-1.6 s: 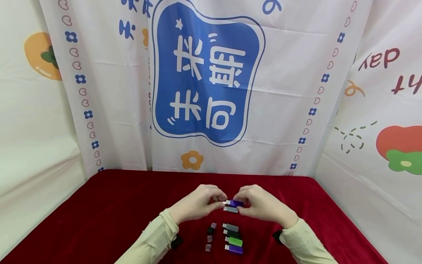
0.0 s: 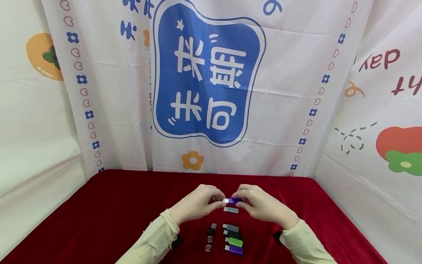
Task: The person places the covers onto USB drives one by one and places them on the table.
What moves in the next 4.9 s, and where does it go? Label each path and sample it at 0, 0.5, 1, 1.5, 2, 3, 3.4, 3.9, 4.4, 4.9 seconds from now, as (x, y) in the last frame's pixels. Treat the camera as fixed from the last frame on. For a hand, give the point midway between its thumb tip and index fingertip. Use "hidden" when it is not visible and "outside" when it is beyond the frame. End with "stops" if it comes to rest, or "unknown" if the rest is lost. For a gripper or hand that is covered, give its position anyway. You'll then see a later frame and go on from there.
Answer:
purple USB drive: (232, 201) (232, 201) (230, 201) (230, 201) (231, 201) (230, 211) (229, 214) stops
clear USB cap: (225, 200) (224, 200) (224, 200) (224, 201) (225, 200) (224, 211) (223, 214) stops
left hand: (220, 204) (220, 203) (219, 204) (219, 206) (220, 203) (211, 196) (211, 201) (210, 204) stops
right hand: (228, 203) (226, 203) (225, 202) (225, 202) (226, 202) (226, 211) (227, 215) (228, 215) (226, 222) (227, 224)

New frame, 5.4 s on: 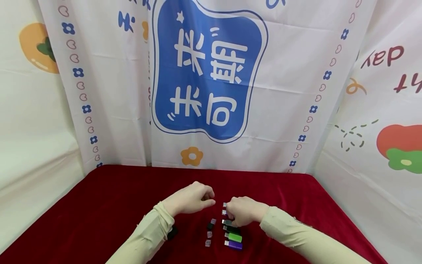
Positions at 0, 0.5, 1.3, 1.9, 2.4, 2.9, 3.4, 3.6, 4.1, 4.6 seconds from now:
gray USB drive: (229, 223) (229, 223) (228, 223) (230, 213) (236, 209) (238, 208) (239, 205) (241, 203) stops
right hand: (229, 222) (228, 221) (227, 221) (230, 215) (232, 212) (233, 212) (234, 208) (237, 206) stops

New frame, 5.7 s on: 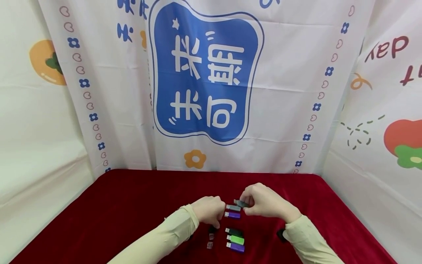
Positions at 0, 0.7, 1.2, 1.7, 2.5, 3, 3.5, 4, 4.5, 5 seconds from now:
gray USB drive: (241, 204) (243, 202) (244, 200) (244, 198) (245, 196) (243, 197) (241, 199) (240, 200) stops
clear USB cap: (218, 218) (223, 207) (220, 184) (222, 185) (224, 189) (226, 192) (229, 195) (229, 197) stops
left hand: (211, 226) (215, 214) (216, 190) (218, 190) (220, 193) (222, 195) (224, 199) (225, 200) stops

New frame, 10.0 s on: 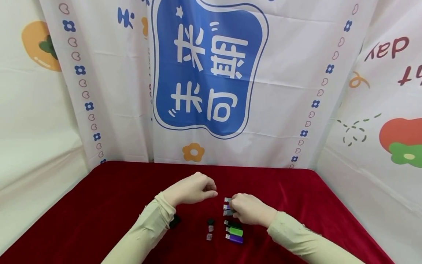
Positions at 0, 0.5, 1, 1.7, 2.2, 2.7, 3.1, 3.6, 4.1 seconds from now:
black USB drive: (233, 224) (233, 224) (233, 224) (231, 224) (231, 224) (231, 225) (233, 209) (242, 204) (244, 199)
left hand: (211, 196) (211, 196) (210, 196) (210, 196) (211, 197) (211, 196) (210, 196) (209, 204) (208, 216)
right hand: (229, 214) (231, 211) (232, 220) (231, 219) (229, 220) (228, 224) (233, 211) (237, 208) (239, 203)

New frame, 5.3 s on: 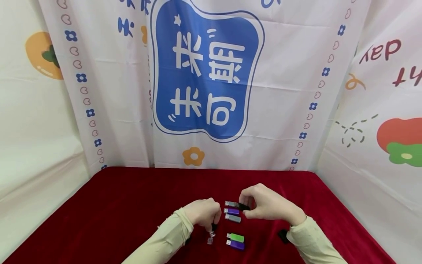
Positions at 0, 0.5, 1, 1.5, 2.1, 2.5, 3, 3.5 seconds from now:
black USB cap: (214, 227) (214, 226) (216, 218) (217, 201) (219, 193) (219, 193) (219, 195) (219, 197)
left hand: (207, 228) (207, 229) (207, 220) (211, 204) (213, 196) (214, 196) (214, 197) (213, 200)

